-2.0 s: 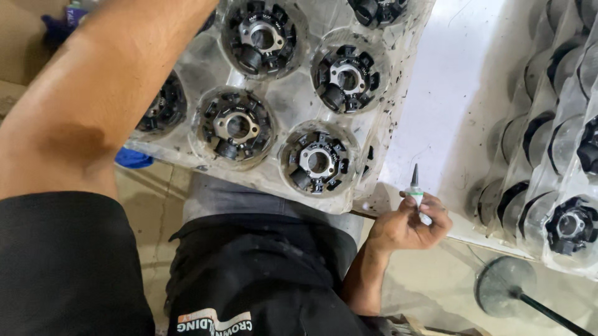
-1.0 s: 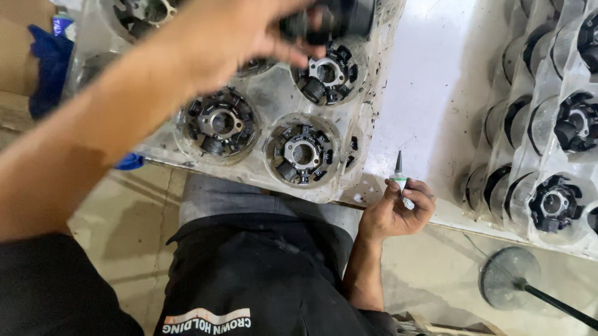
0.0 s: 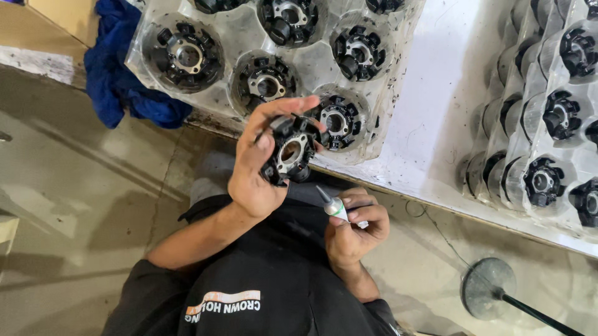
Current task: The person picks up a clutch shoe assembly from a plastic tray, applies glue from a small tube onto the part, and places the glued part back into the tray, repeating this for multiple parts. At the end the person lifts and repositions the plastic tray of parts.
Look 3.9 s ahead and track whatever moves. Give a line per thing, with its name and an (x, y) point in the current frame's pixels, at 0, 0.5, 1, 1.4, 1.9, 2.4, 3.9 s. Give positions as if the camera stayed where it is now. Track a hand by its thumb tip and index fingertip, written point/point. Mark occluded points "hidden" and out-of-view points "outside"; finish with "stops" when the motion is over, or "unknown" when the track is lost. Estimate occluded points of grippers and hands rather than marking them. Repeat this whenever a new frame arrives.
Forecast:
small glue tube with nozzle: (336, 208) (333, 212) (328, 220) (329, 214) (331, 219) (333, 220) (342, 230)
black clutch shoe assembly with metal hub: (291, 151) (295, 161) (298, 164) (300, 173) (304, 173) (305, 171) (305, 180)
left hand: (264, 136)/(296, 110) (275, 149)/(300, 132) (293, 166)/(313, 148) (301, 178)/(320, 157) (305, 176)/(323, 161) (300, 166)/(320, 157) (283, 153)/(312, 148)
right hand: (333, 210)/(355, 218) (329, 214)/(350, 221) (329, 215)/(344, 229) (331, 212)/(346, 224) (337, 223)/(344, 226) (339, 221)/(345, 228) (340, 226)/(362, 239)

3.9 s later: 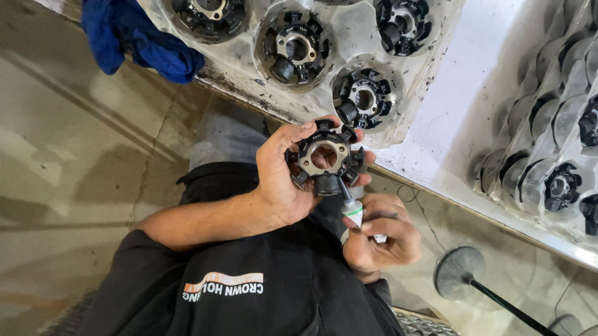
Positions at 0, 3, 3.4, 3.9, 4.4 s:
small glue tube with nozzle: (354, 213) (407, 145) (417, 167) (366, 204) (363, 208)
black clutch shoe assembly with metal hub: hidden outside (353, 56) (355, 137) (354, 153)
left hand: (306, 124)/(336, 123) outside (322, 17)/(383, 3) (347, 146)/(384, 130) (352, 167)/(387, 148)
right hand: (352, 208)/(374, 225) (402, 137)/(419, 151) (407, 163)/(428, 158) (353, 192)/(370, 189) (353, 194)/(363, 190)

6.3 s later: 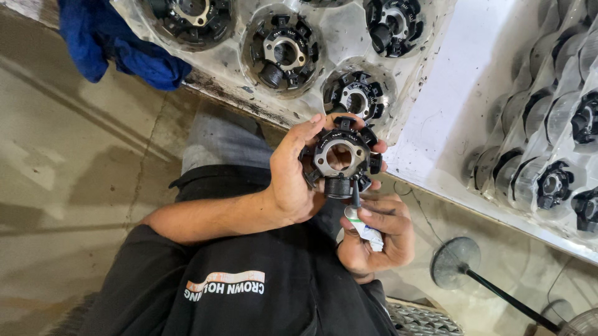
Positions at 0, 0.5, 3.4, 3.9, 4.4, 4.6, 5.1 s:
small glue tube with nozzle: (360, 223) (359, 223) (405, 151) (396, 190) (344, 199) (339, 202) (342, 206)
black clutch shoe assembly with metal hub: hidden hidden hidden (275, 72) (314, 135) (311, 140) (316, 147)
right hand: (344, 207)/(365, 210) (344, 214)/(366, 215) (408, 141)/(422, 148) (395, 193)/(403, 180) (337, 189)/(340, 185) (334, 190)/(335, 186) (340, 200)/(334, 190)

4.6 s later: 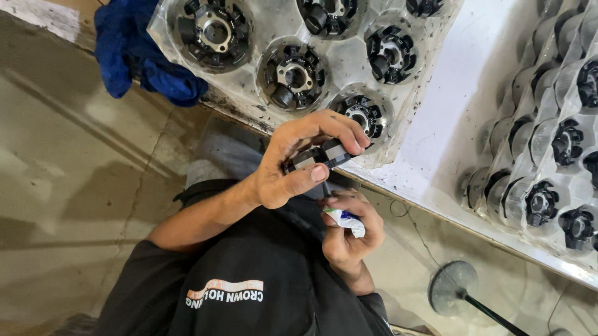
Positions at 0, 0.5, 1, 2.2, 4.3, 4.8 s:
small glue tube with nozzle: (340, 217) (343, 220) (342, 222) (348, 248) (403, 164) (403, 166)
black clutch shoe assembly with metal hub: (318, 157) (322, 163) (324, 154) (321, 179) hidden hidden
left hand: (320, 173)/(345, 154) (325, 178)/(350, 160) (317, 156)/(342, 147) (298, 144)/(341, 149) outside outside
right hand: (335, 205)/(336, 202) (340, 215)/(336, 205) (333, 215)/(335, 207) (334, 230)/(346, 228) (405, 149)/(414, 149) (404, 153)/(415, 151)

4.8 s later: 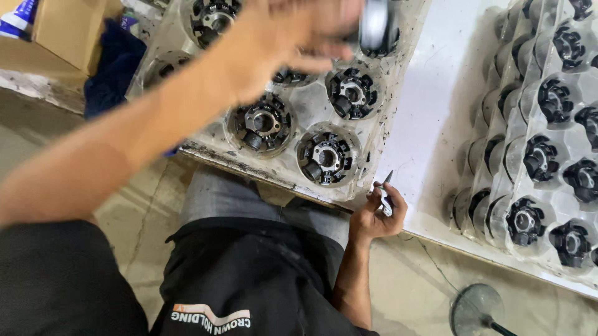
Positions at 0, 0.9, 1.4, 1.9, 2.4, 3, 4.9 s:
small glue tube with nozzle: (383, 197) (353, 266) (330, 277) (327, 273) (324, 275) (337, 286) (375, 210)
black clutch shoe assembly with metal hub: (360, 23) (301, 219) (301, 233) (298, 228) (299, 219) (306, 219) hidden
left hand: (328, 23)/(343, 11) (295, 230)/(332, 203) (285, 238)/(333, 223) (282, 232)/(328, 220) (270, 217)/(320, 210) (282, 184)/(321, 187) unknown
right hand: (382, 184)/(392, 182) (347, 255)/(356, 245) (320, 264)/(324, 264) (320, 262)/(320, 260) (313, 261)/(317, 260) (324, 274)/(336, 273) (373, 199)/(382, 199)

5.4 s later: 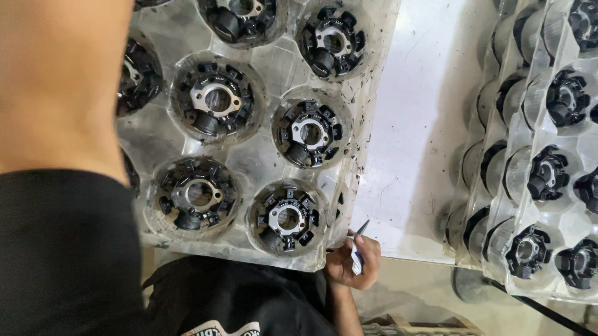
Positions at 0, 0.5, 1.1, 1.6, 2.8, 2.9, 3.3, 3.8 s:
small glue tube with nozzle: (355, 251) (361, 260) outside outside outside outside outside outside
black clutch shoe assembly with metal hub: hidden (244, 87) outside outside (229, 330) (229, 330) (237, 317) (242, 322)
right hand: (353, 240)/(362, 240) (358, 248)/(373, 249) outside/(342, 319) outside outside outside outside outside

